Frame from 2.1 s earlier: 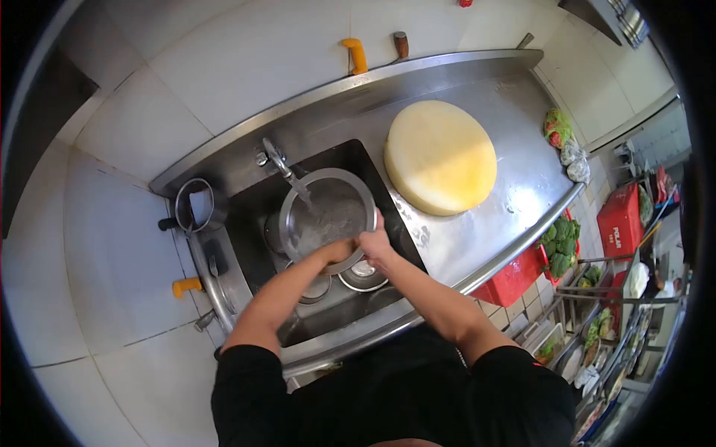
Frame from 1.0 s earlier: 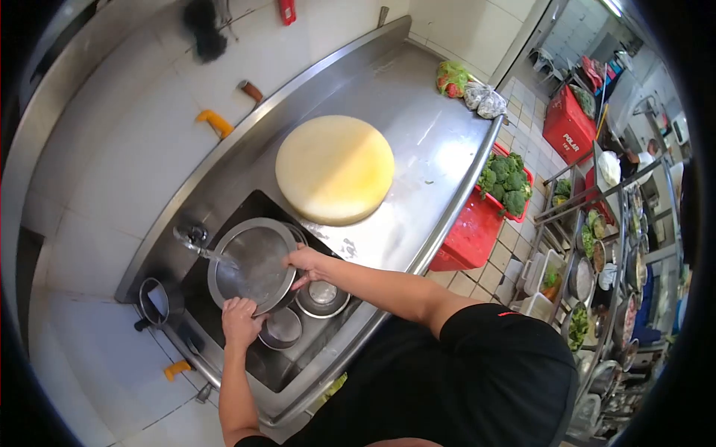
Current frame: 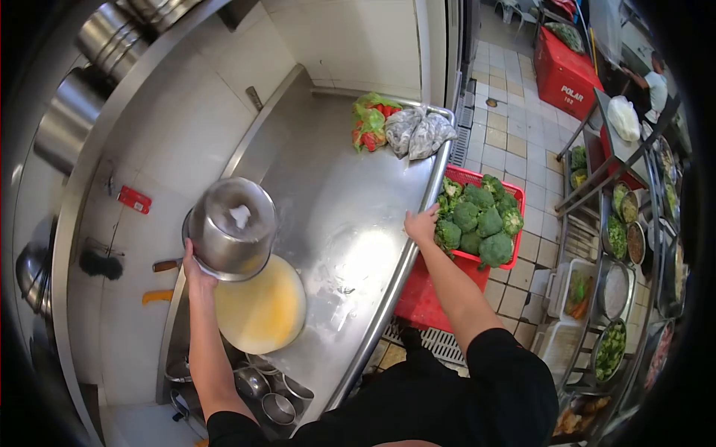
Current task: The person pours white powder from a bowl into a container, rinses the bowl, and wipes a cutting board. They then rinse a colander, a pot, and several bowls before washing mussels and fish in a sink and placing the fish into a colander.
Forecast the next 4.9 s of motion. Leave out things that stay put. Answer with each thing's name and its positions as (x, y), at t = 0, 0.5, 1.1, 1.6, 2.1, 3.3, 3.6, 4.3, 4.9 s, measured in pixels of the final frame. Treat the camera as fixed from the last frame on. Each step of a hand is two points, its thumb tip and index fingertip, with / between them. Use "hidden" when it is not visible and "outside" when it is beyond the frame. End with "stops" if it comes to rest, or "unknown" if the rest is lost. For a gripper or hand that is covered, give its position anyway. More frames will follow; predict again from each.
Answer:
steel mixing bowl: (230, 228) (290, 131) (315, 134) stops
left hand: (188, 238)/(202, 233) (294, 139)/(285, 135) (312, 166)/(313, 148) (249, 382)/(242, 378) (274, 423)/(267, 422) unknown
right hand: (413, 214)/(439, 207) (417, 206)/(438, 201) (415, 206)/(437, 200) (366, 254)/(347, 230) (301, 288)/(298, 280) (277, 359)/(271, 346) (316, 358)/(309, 343) (362, 362)/(359, 344) (367, 377)/(365, 360)

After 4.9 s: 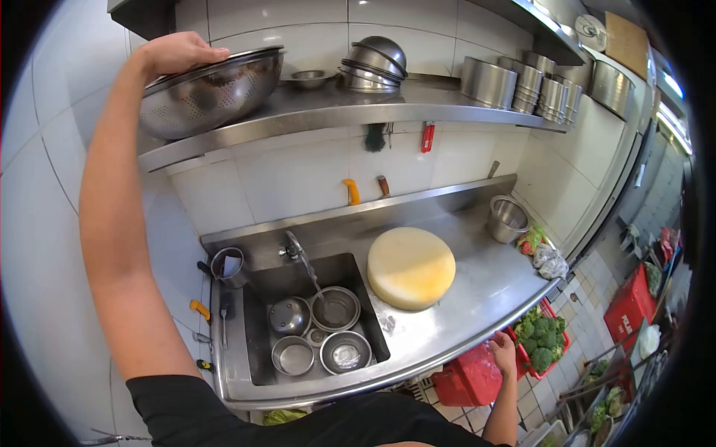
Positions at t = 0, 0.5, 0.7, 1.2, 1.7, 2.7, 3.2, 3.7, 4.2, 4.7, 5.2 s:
perforated steel colander: (224, 60) (230, 42) (234, 45) (229, 10) (497, 199) (535, 330) (529, 354) (525, 398) outside outside (559, 441)
left hand: (222, 60)/(209, 72) (230, 24)/(208, 44) (234, 26)/(221, 32) outside (479, 227)/(452, 203) (540, 332)/(525, 330) (521, 336)/(514, 333) (275, 262)/(274, 266) (343, 270)/(345, 274) (385, 281)/(387, 285) (572, 283)/(561, 303)
right hand: (492, 344)/(496, 333) (495, 353)/(498, 342) (495, 353)/(498, 342) (499, 368)/(504, 358) (505, 386)/(508, 381) outside (535, 394)/(545, 384) (524, 422)/(531, 415) outside outside (562, 446)/outside

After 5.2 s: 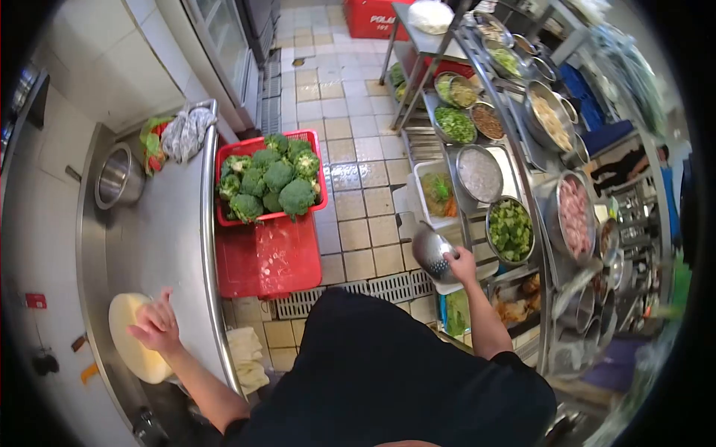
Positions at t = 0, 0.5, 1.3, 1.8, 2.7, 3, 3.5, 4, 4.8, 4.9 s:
perforated steel colander: (434, 253) (394, 102) outside outside outside outside outside (516, 7) (534, 11) (534, 12)
left hand: (126, 325)/(158, 330) (229, 17)/(238, 28) outside outside outside outside (473, 5)/(470, 7) (507, 19)/(508, 21) outside outside
right hand: (445, 256)/(452, 256) (421, 140)/(427, 138) (373, 13)/(376, 13) outside outside outside outside (513, 7)/(519, 8) (540, 23)/(543, 25) (540, 24)/(542, 26)

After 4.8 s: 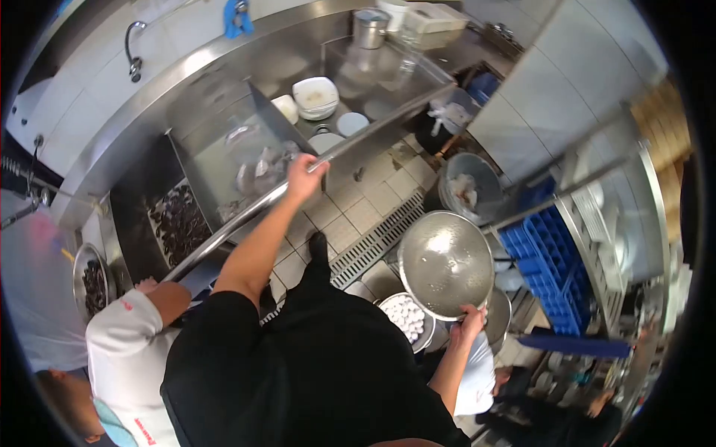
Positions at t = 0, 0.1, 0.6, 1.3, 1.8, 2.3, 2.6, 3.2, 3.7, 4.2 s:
perforated steel colander: (445, 265) (444, 237) (422, 122) (397, 67) (402, 62) (402, 62) (402, 73) stops
plastic bag of white fish: hidden hidden (259, 168) (268, 149) (355, 48) (396, 74) (405, 72) stops
plastic bag of grey seafood: (233, 211) (233, 211) (233, 211) (233, 211) (233, 211) (233, 211) (233, 211) (234, 203) (244, 216) (244, 180)
plastic bag of pinkish seafood: (272, 165) (272, 165) (272, 165) (272, 165) (272, 165) (272, 165) (272, 165) (272, 165) (282, 147) (269, 108)
left hand: (327, 165)/(317, 160) (290, 157)/(272, 148) (268, 167)/(256, 169) (267, 136)/(264, 135) (357, 38)/(357, 37) (398, 60)/(393, 56) (341, 72)/(335, 66) (250, 193)/(227, 200) (247, 205)/(231, 209) (242, 165)/(235, 167)
right hand: (464, 306)/(476, 296) (465, 283)/(473, 277) (467, 168)/(471, 162) (422, 85)/(421, 81) (417, 50)/(431, 40) (406, 42)/(419, 31) (423, 68)/(421, 61) (316, 93)/(304, 88) (279, 154)/(277, 154) (284, 97)/(279, 95)

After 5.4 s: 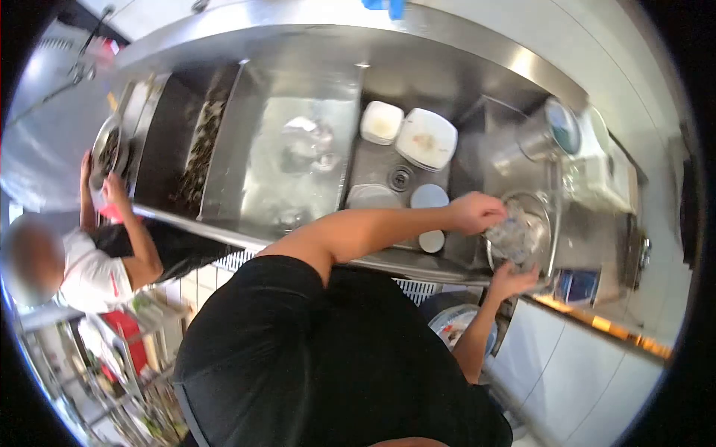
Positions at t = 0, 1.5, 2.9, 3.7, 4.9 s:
plastic bag of white fish: hidden (343, 156) (538, 229) (538, 229) hidden
plastic bag of white fish: hidden hidden (303, 160) (308, 154) (532, 236)
left hand: (494, 224)/(502, 217) (338, 154)/(350, 143) (317, 179)/(306, 159) (301, 136)/(303, 132) (338, 158)/(333, 153)
right hand: (514, 262)/(537, 264) (443, 255)/(454, 247) (430, 252)/(432, 252) (430, 254)/(433, 255) (500, 246)/(514, 243)

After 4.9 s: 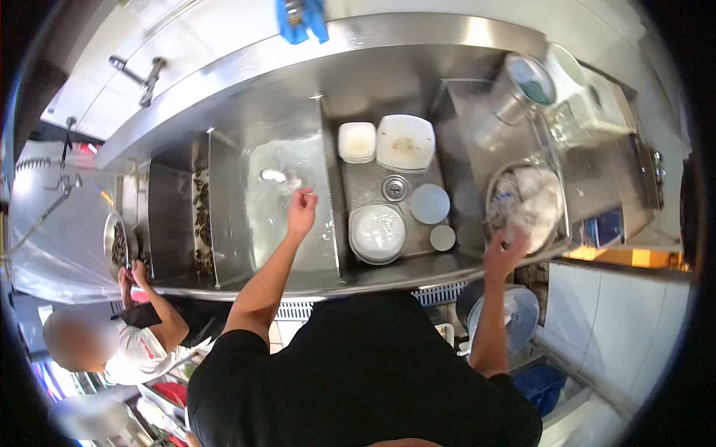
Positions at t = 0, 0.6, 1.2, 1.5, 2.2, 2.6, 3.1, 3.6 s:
plastic bag of white fish: (280, 178) (274, 166) (296, 191) (305, 205) (272, 210) (345, 181) (552, 194) (528, 199)
left hand: (319, 197)/(313, 192) (282, 172)/(279, 158) (305, 185)/(297, 171) (312, 197)/(305, 195) (268, 213)/(270, 213) (343, 195)/(340, 188) (553, 201)/(549, 188) (542, 188)/(527, 170)
right hand: (500, 231)/(514, 223) (436, 249)/(437, 253) (436, 251)/(439, 254) (437, 252)/(438, 255) (435, 253)/(438, 251) (464, 256)/(464, 245) (555, 209)/(566, 200) (545, 204)/(555, 199)

